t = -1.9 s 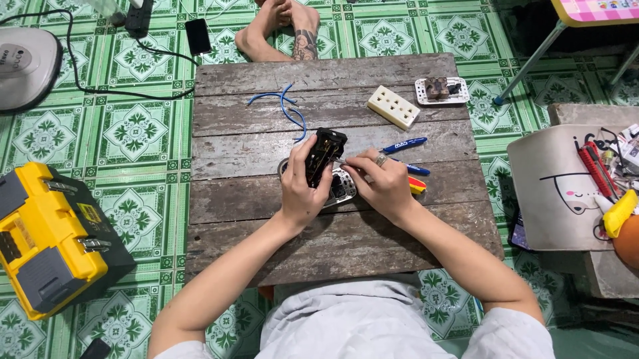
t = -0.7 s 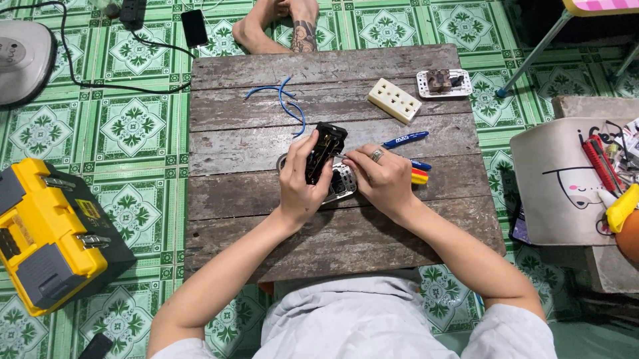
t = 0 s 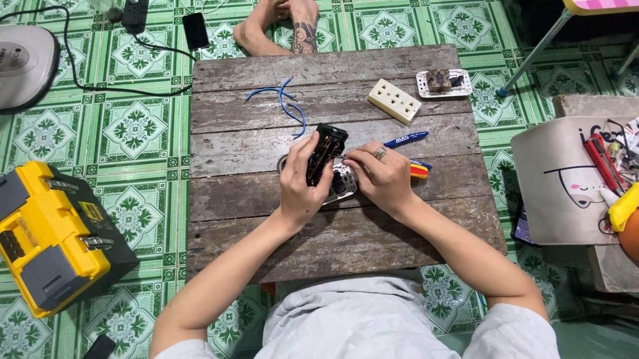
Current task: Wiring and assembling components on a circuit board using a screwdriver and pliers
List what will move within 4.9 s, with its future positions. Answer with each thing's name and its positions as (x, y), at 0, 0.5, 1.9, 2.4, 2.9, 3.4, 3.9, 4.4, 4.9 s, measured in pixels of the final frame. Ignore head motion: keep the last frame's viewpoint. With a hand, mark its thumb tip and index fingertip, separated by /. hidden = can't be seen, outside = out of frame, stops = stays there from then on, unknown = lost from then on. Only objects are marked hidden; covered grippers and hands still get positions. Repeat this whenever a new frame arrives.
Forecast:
black socket base with brass contacts: (326, 152) (325, 152) (357, 158) (366, 139) (292, 130) stops
yellow and red screwdriver: (414, 170) (414, 177) (374, 196) (378, 183) (370, 144) (354, 139) (357, 140) (361, 143) (361, 144)
left hand: (330, 159)/(319, 131) (330, 159)/(318, 132) (351, 170)/(369, 150) (361, 153)/(381, 130) (295, 133)/(277, 107) (286, 130)/(271, 106) (290, 132)/(272, 107) (292, 133)/(273, 106) (295, 134)/(277, 106)
right hand: (347, 157)/(348, 156) (347, 158)/(348, 157) (359, 177)/(367, 197) (373, 199)/(375, 179) (382, 157)/(389, 146) (369, 151)/(369, 141) (365, 150)/(371, 134) stops

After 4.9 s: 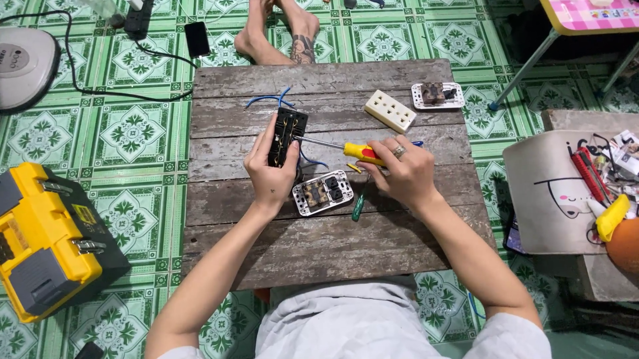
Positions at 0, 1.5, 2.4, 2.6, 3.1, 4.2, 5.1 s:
black socket base with brass contacts: (288, 137) (283, 136) (290, 141) (286, 137) (282, 138) (293, 146) (326, 171)
yellow and red screwdriver: (359, 152) (356, 160) (357, 174) (353, 173) (350, 168) (371, 167) (374, 158)
short blue wire: (312, 161) hidden hidden hidden hidden (316, 182) hidden
left hand: (294, 141)/(278, 113) (292, 141)/(273, 113) (294, 147)/(281, 116) (292, 144)/(275, 112) (288, 144)/(272, 114) (290, 153)/(298, 127) (343, 190)/(330, 147)
right hand: (362, 160)/(370, 146) (354, 168)/(361, 154) (365, 164)/(353, 178) (365, 172)/(347, 175) (349, 181)/(346, 161) (359, 179)/(354, 171) (357, 176)/(359, 161)

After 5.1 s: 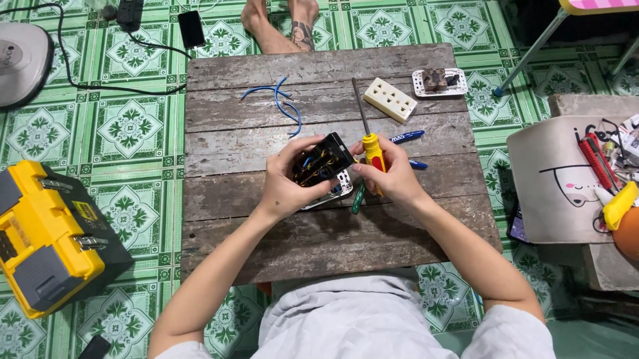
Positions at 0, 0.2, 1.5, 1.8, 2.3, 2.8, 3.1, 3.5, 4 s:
black socket base with brass contacts: (321, 163) (320, 164) (340, 192) (341, 192) (340, 189) (343, 188) (350, 189) (337, 188) (323, 129)
yellow and red screwdriver: (371, 147) (371, 146) (359, 158) (362, 158) (360, 156) (355, 158) (351, 161) (365, 157) (390, 104)
left hand: (340, 181)/(325, 137) (336, 173)/(322, 139) (346, 195)/(322, 180) (349, 195)/(327, 177) (350, 196)/(328, 175) (353, 197)/(344, 158) (358, 198)/(353, 166) (343, 190)/(348, 161) (332, 142)/(315, 99)
right hand: (354, 166)/(356, 150) (356, 162)/(356, 149) (337, 189)/(347, 170) (340, 185)/(348, 168) (338, 190)/(347, 164) (342, 192)/(348, 172) (340, 191)/(342, 179) (355, 179)/(354, 167) (365, 121)/(373, 106)

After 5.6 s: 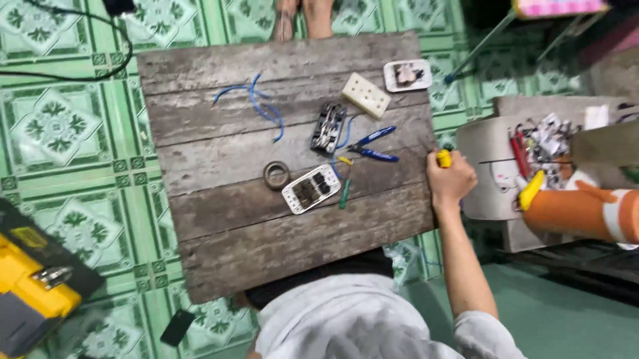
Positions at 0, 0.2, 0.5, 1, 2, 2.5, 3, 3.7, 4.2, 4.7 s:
black socket base with brass contacts: (329, 128) (329, 128) (329, 128) (329, 128) (329, 128) (329, 128) (329, 128) (329, 128) (329, 128) (317, 150)
yellow and red screwdriver: (443, 158) (436, 168) (450, 208) (482, 281) stops
short blue wire: (341, 143) (341, 143) (341, 143) (341, 143) (346, 216) (358, 218) (361, 220) (362, 181) (365, 247) (380, 216)
right hand: (433, 153)/(445, 164) (423, 160)/(441, 166) (415, 185)/(424, 178) (378, 168)/(377, 149) (362, 213)/(369, 206) (369, 209)/(373, 206) (371, 213)/(372, 214) (373, 219)/(377, 226) (370, 207)/(371, 209) (386, 173)/(394, 172)

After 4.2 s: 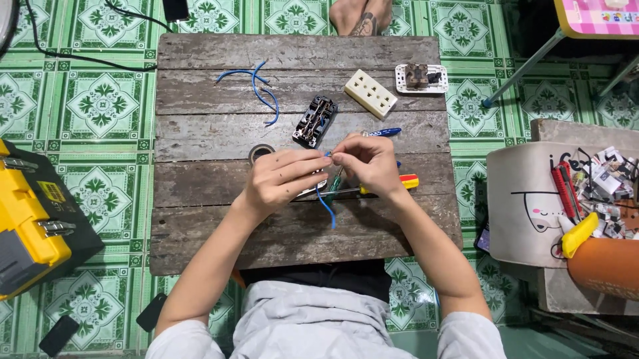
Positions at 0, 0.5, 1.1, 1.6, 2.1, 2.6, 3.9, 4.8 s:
black socket base with brass contacts: (315, 121) (317, 121) (294, 100) (308, 145) (321, 143) (339, 115) (310, 127) (319, 122)
yellow and red screwdriver: (384, 185) (384, 185) (357, 192) (356, 164) (366, 169) (364, 162) (397, 174) (421, 191)
short blue wire: (323, 195) (343, 164) (343, 164) (343, 164) (343, 164) hidden hidden hidden
left hand: (320, 170)/(328, 176) (326, 145)/(307, 109) (284, 121)/(256, 89) (260, 128)/(296, 99) (291, 136)/(302, 112) (303, 137)/(320, 117) (319, 140)/(310, 125) (326, 137)/(303, 115)
right hand: (336, 155)/(336, 157) (366, 135)/(374, 136) (354, 190)/(356, 181) (358, 153)/(346, 149) (337, 177)/(340, 143) (328, 152)/(353, 114) (340, 143)/(334, 141) (349, 146)/(345, 143)

